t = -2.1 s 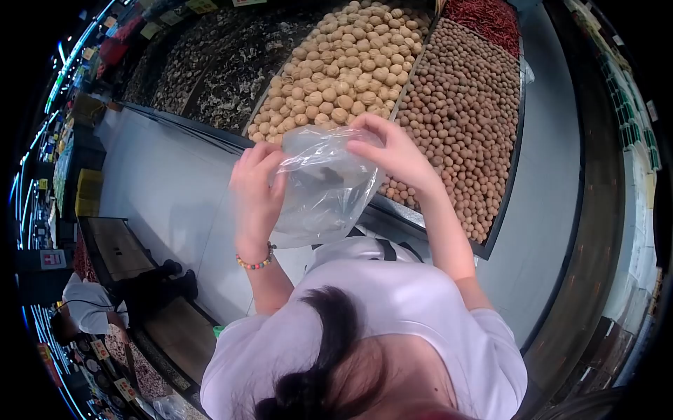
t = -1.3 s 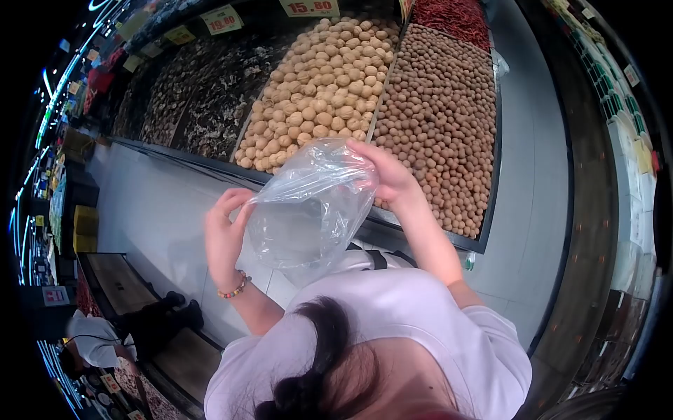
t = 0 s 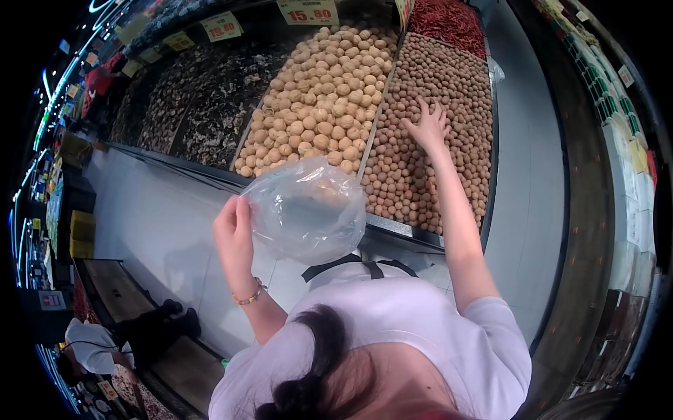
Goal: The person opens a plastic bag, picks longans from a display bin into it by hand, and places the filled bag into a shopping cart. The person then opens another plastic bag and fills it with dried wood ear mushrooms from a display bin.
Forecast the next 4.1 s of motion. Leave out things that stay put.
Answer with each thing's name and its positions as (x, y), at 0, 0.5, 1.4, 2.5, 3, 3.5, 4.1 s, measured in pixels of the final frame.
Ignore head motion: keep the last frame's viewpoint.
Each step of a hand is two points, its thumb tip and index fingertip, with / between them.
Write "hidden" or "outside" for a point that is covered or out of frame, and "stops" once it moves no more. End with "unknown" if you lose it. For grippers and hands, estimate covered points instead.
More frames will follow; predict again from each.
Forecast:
clear plastic bag: (307, 210) (316, 214) (342, 207) (436, 180) (420, 178) (366, 204) (463, 246)
handful of longans: hidden hidden (426, 109) (461, 130) hidden hidden hidden
left hand: (243, 197)/(249, 214) (251, 191)/(253, 207) (270, 184)/(270, 191) (379, 135)/(379, 142) (356, 137)/(361, 127) (283, 189)/(285, 172) (388, 275)/(393, 268)
right hand: (404, 121)/(422, 100) (410, 122)/(421, 108) (421, 113)/(427, 106) (457, 133)/(441, 129) (394, 191)/(389, 181) (420, 136)/(419, 109) (424, 152)/(423, 136)

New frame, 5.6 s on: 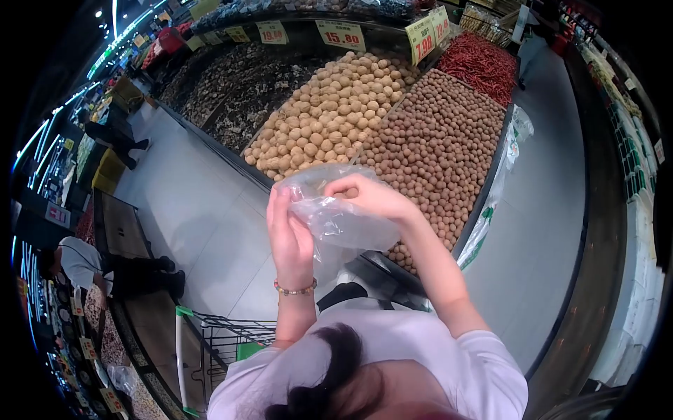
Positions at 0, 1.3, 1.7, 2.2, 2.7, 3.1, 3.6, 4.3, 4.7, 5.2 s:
clear plastic bag: (336, 218) (242, 191) (231, 191) (237, 184) (242, 189) (245, 185) (226, 188) (225, 186) (230, 188) (240, 185)
handful of longans: hidden hidden hidden hidden (389, 149) (280, 146) (250, 192) hidden hidden hidden
left hand: (284, 191)/(290, 183) (182, 171)/(189, 178) (180, 173)/(189, 180) (179, 173)/(189, 175) (197, 167)/(203, 176) (209, 160)/(215, 172) (193, 168)/(200, 165) (196, 164)/(201, 162) (196, 167)/(199, 167) (207, 166)/(212, 158)
right hand: (328, 205)/(326, 209) (309, 154)/(299, 170) (364, 165)/(380, 147) (374, 158)/(382, 150) (381, 152)/(385, 149) (274, 139)/(276, 144) (248, 201)/(244, 189) (363, 190)/(371, 174) (373, 171)/(377, 166) (397, 151)/(400, 150)

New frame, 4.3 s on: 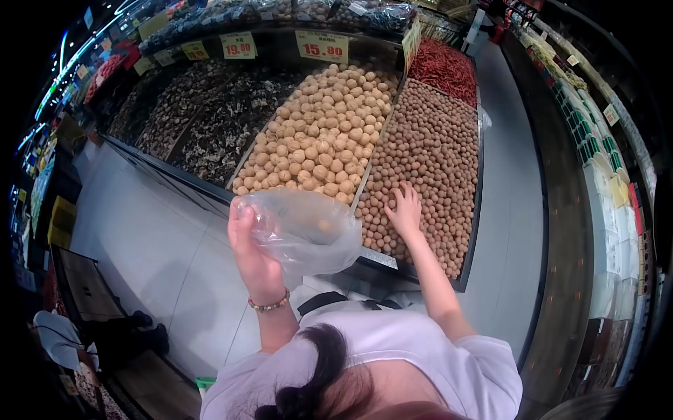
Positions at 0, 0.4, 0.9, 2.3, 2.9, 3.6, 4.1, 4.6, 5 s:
clear plastic bag: (303, 232) (312, 234) (322, 227) (361, 194) (316, 201) (293, 211) (290, 216) (354, 227) (352, 224)
handful of longans: hidden hidden (421, 173) (345, 208) hidden hidden hidden hidden hidden
handful of longans: hidden hidden hidden hidden hidden hidden (422, 171) (433, 181) (429, 179)
left hand: (248, 208)/(249, 203) (252, 212)/(250, 211) (270, 208)/(264, 196) (325, 185)/(315, 162) (266, 185)/(262, 173) (247, 196)/(245, 187) (246, 208)/(241, 196) (295, 207)/(292, 191) (302, 206)/(294, 183)
right hand: (387, 207)/(394, 190) (395, 188)/(398, 182) (416, 166)/(416, 164) (344, 217)/(333, 201) (403, 185)/(415, 171) (404, 175)/(410, 168) (417, 168)/(421, 163) (443, 169)/(435, 164) (437, 170)/(429, 171)

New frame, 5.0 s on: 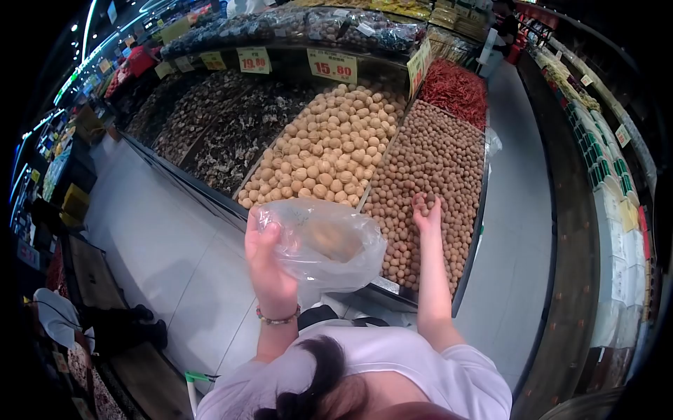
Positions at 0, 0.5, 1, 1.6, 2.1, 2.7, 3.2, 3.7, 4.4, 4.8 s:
clear plastic bag: (320, 246) (257, 198) (218, 182) (200, 188) (221, 202) (371, 224) (385, 221) (320, 199) (300, 196) (301, 195)
handful of longans: hidden hidden hidden hidden (409, 206) (404, 216) (374, 230) hidden hidden hidden
left hand: (275, 226)/(272, 206) (236, 184)/(240, 169) (198, 170)/(204, 156) (177, 174)/(184, 167) (193, 187)/(199, 176) (336, 190)/(340, 177) (332, 186)/(344, 172) (264, 185)/(259, 162) (249, 183)/(239, 168) (255, 180)/(251, 164)
right hand: (434, 194)/(426, 195) (277, 218)/(278, 207) (362, 192)/(372, 179) (385, 215)/(396, 211) (405, 204)/(412, 201) (394, 213)/(388, 201) (372, 241)/(364, 220) (397, 168)/(409, 156) (405, 173)/(408, 171) (422, 168)/(420, 173)

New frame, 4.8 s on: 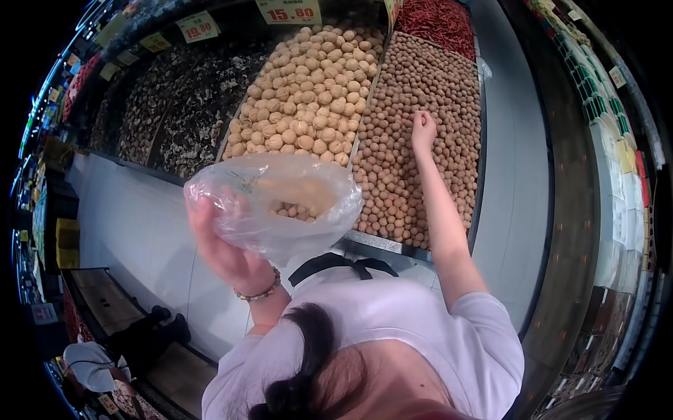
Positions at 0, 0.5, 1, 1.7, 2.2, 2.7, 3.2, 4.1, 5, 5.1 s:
clear plastic bag: (279, 206) (294, 202) (257, 207) (231, 212) (233, 210) (248, 210) (262, 207) (264, 205) (246, 212) (247, 211)
handful of longans: (423, 119) (300, 187) hidden hidden hidden hidden hidden hidden hidden hidden
handful of longans: hidden hidden hidden hidden hidden (412, 117) (421, 133) (290, 204) hidden hidden
left hand: (213, 208)/(203, 183) (227, 180)/(235, 171) (189, 201)/(195, 190) (165, 212)/(170, 206) (168, 209)/(173, 201) (181, 206)/(186, 197) (190, 194)/(197, 183) (194, 190)/(203, 175) (193, 223)/(172, 199) (205, 222)/(173, 204)
right hand: (417, 112)/(415, 118) (289, 202)/(290, 200) (346, 120)/(328, 121) (368, 125)/(373, 113) (374, 128)/(373, 119) (403, 111)/(404, 109) (429, 126)/(425, 115) (288, 216)/(272, 205) (389, 138)/(399, 128) (391, 136)/(399, 125)

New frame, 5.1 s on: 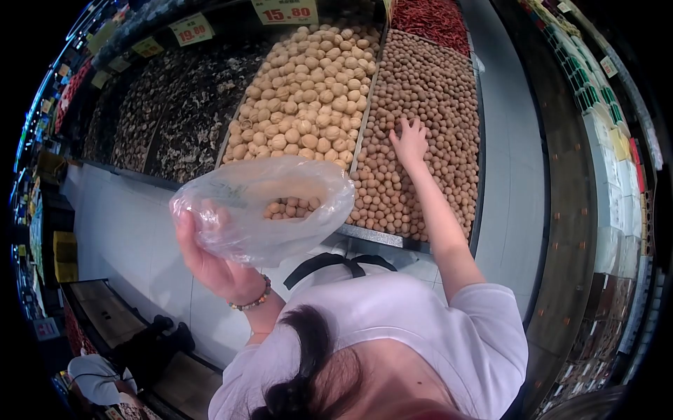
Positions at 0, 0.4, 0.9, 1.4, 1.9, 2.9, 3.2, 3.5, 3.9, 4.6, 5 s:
clear plastic bag: (265, 210) (268, 214) (280, 206) (296, 189) (248, 210) (247, 197) (259, 192) (263, 195) (262, 205) (268, 216) (286, 210)
left hand: (220, 223)/(184, 206) (230, 230)/(189, 206) (207, 198)/(211, 183) (230, 175)/(233, 159) (170, 212)/(178, 201) (201, 206)/(172, 191) (217, 207)/(178, 188) (229, 212)/(182, 189) (179, 213)/(184, 193) (184, 215)/(191, 202) (203, 194)/(213, 177)
right hand: (394, 132)/(402, 122) (405, 127)/(406, 118) (422, 100)/(421, 97) (294, 200)/(284, 187) (365, 77)/(361, 69) (371, 147)/(372, 136) (345, 173)/(349, 158) (368, 163)/(370, 149) (366, 151)/(369, 139) (381, 141)/(383, 131) (410, 117)/(417, 118)

